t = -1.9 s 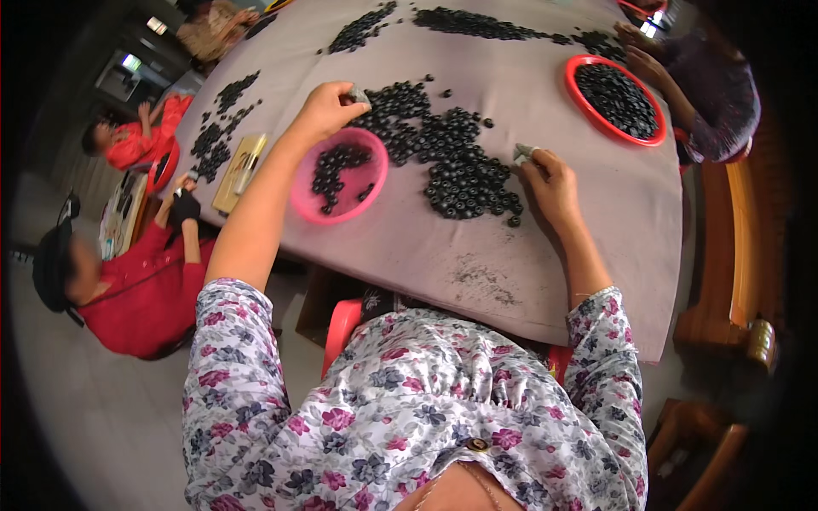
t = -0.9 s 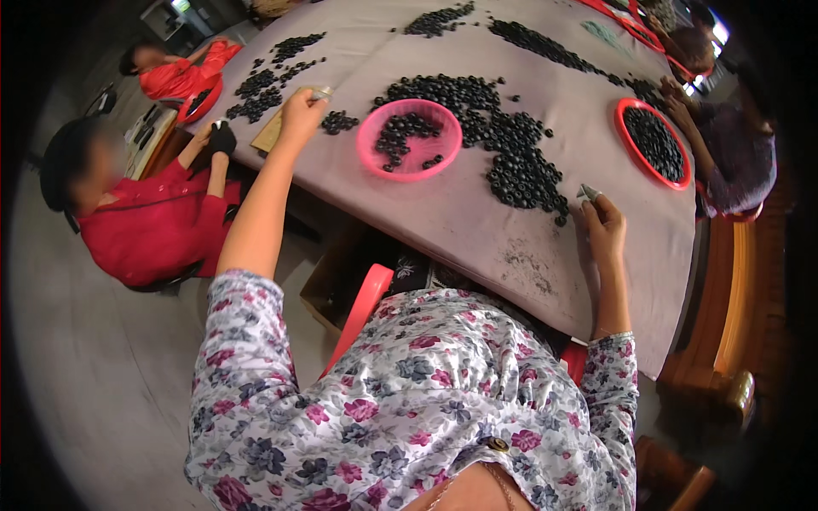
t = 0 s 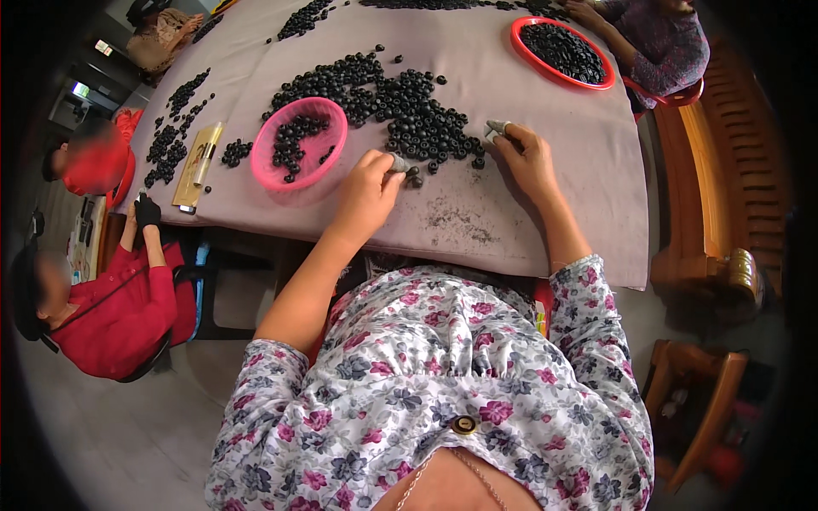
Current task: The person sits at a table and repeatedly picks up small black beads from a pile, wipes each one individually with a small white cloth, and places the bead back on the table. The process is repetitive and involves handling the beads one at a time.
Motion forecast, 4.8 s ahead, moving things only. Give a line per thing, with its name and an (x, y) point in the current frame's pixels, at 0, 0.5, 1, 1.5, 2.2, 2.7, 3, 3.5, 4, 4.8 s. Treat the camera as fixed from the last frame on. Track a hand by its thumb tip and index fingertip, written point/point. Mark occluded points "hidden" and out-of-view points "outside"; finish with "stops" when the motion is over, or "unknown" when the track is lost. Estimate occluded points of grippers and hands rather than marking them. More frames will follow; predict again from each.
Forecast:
small shiny metal blade: (491, 134) (492, 134) (492, 133) (436, 218) (436, 234) (440, 237) (439, 236) (444, 232) (444, 237) (453, 228)
small black bead: (417, 181) (416, 185) (413, 183) (421, 212) (425, 227) (426, 229) (426, 228) (428, 227) (429, 227) hidden
left hand: (402, 174)/(397, 168) (415, 185)/(396, 179) (418, 188)/(410, 188) (409, 202)/(415, 211) (415, 218)/(422, 228) (415, 220)/(427, 230) (415, 220)/(426, 231) (416, 220)/(424, 230) (418, 219)/(437, 226) (317, 122)/(341, 138)
right hand: (499, 139)/(500, 129) (501, 139)/(501, 129) (500, 139)/(499, 127) (446, 222)/(441, 209) (443, 238)/(431, 231) (445, 237)/(434, 237) (448, 237)/(434, 237) (449, 228)/(439, 233) (451, 237)/(436, 232) (458, 229)/(451, 232)

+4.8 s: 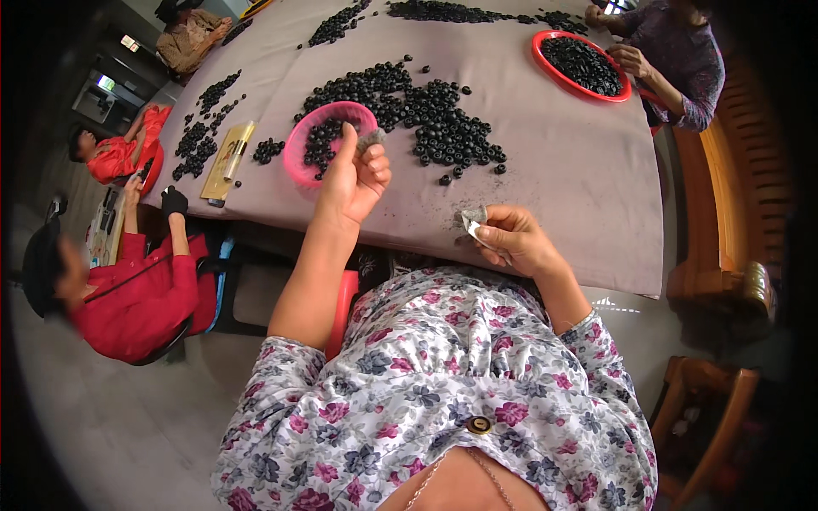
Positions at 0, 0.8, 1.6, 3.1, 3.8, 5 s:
small black bead: (445, 180) (447, 187) (456, 215) (451, 210) hidden hidden
small black bead: (456, 172) (456, 172) (456, 172) (456, 172) (457, 170) (455, 209)
left hand: (348, 126)/(370, 142) (449, 191)/(439, 186) (444, 207)/(452, 217) (434, 200)/(442, 210) (461, 178)/(446, 171) (447, 198)/(453, 208)
right hand: (479, 231)/(471, 234) (477, 228)/(468, 231) (475, 230)/(457, 215) (484, 220)/(470, 215) (486, 218)/(476, 220) (473, 226)/(458, 208)

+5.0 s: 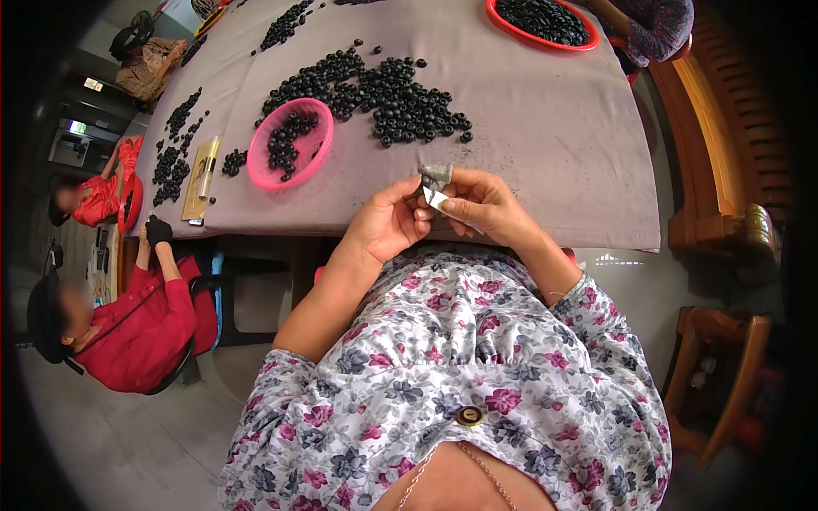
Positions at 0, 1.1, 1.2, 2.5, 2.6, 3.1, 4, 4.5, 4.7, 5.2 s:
left hand: (413, 176)/(422, 185) (411, 182)/(424, 190) (411, 182)/(425, 190) (414, 183)/(424, 188) (415, 182)/(425, 187) (414, 181)/(424, 189) (414, 182)/(425, 189) (414, 185)/(425, 191) (414, 185)/(424, 191) (331, 126)/(348, 140)
right hand: (444, 201)/(427, 184) (445, 204)/(425, 187) (445, 204)/(425, 187) (451, 190)/(432, 188) (454, 188)/(434, 183) (447, 200)/(428, 188) (448, 197)/(429, 189) (450, 195)/(432, 193) stops

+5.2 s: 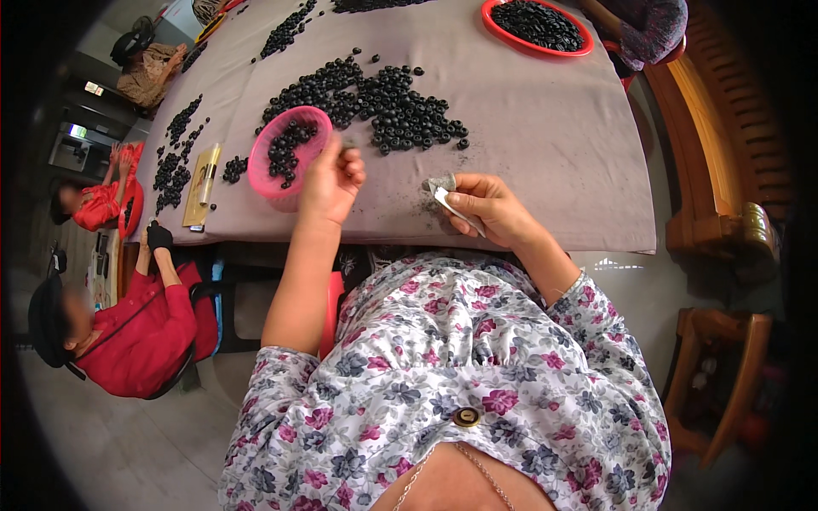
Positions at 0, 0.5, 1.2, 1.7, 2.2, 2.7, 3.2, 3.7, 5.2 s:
small black bead: (385, 149) (388, 149) (418, 186) (422, 196) (422, 197) (422, 198) (422, 199) (423, 196) hidden
left hand: (332, 133)/(349, 147) (395, 155)/(382, 153) (413, 187)/(417, 186) (410, 188)/(421, 200) (410, 190)/(425, 199) (411, 191)/(426, 200) (411, 191)/(423, 202) (412, 189)/(425, 196) (397, 164)/(382, 156)
right hand: (451, 196)/(439, 197) (449, 198)/(440, 201) (449, 194)/(431, 180) (446, 209)/(428, 196) (445, 209)/(429, 197) (445, 209)/(429, 201) (445, 206)/(430, 203) (449, 204)/(429, 193) (452, 199)/(436, 194)

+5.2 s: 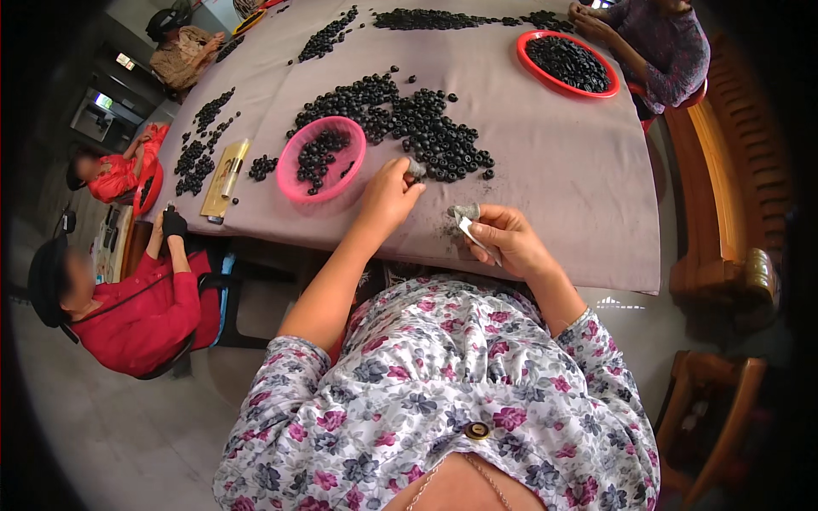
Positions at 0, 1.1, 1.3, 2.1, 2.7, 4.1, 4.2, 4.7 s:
small black bead: (417, 180) (431, 207) (444, 223) (445, 221) (446, 218) hidden hidden hidden
left hand: (421, 186)/(407, 177) (427, 206)/(429, 210) (437, 218)/(440, 229) (436, 215)/(447, 227) (435, 210)/(441, 223) (427, 164)/(415, 163) (430, 166)/(417, 163) (433, 188)/(421, 181)
right hand: (472, 226)/(457, 219) (470, 227)/(454, 201) (468, 237)/(450, 207) (468, 233)/(449, 221) (467, 227)/(450, 217) (469, 232)/(457, 231) stops

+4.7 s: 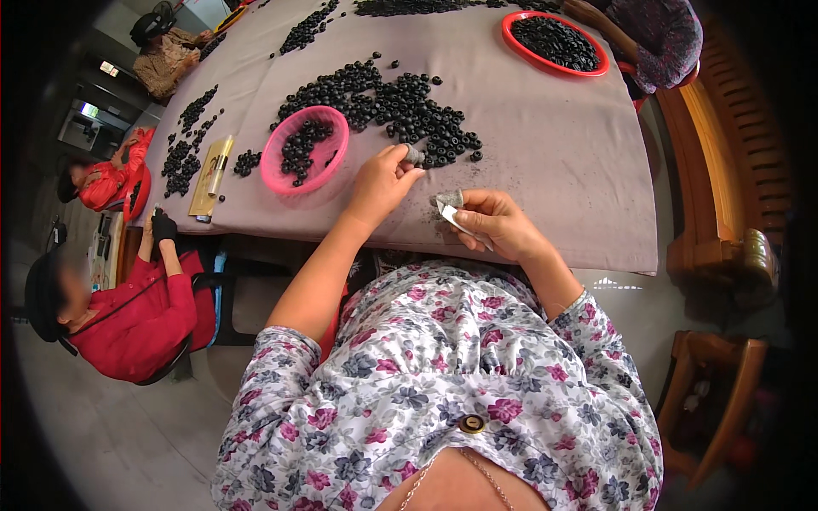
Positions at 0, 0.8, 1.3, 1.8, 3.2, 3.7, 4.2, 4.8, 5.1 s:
small black bead: (419, 165) (416, 183) (405, 193) (409, 193) (430, 208) stops
left hand: (420, 173)/(408, 166) (416, 194)/(411, 182) (399, 192)/(391, 184) (414, 197)/(404, 191) (418, 197)/(431, 210) stops

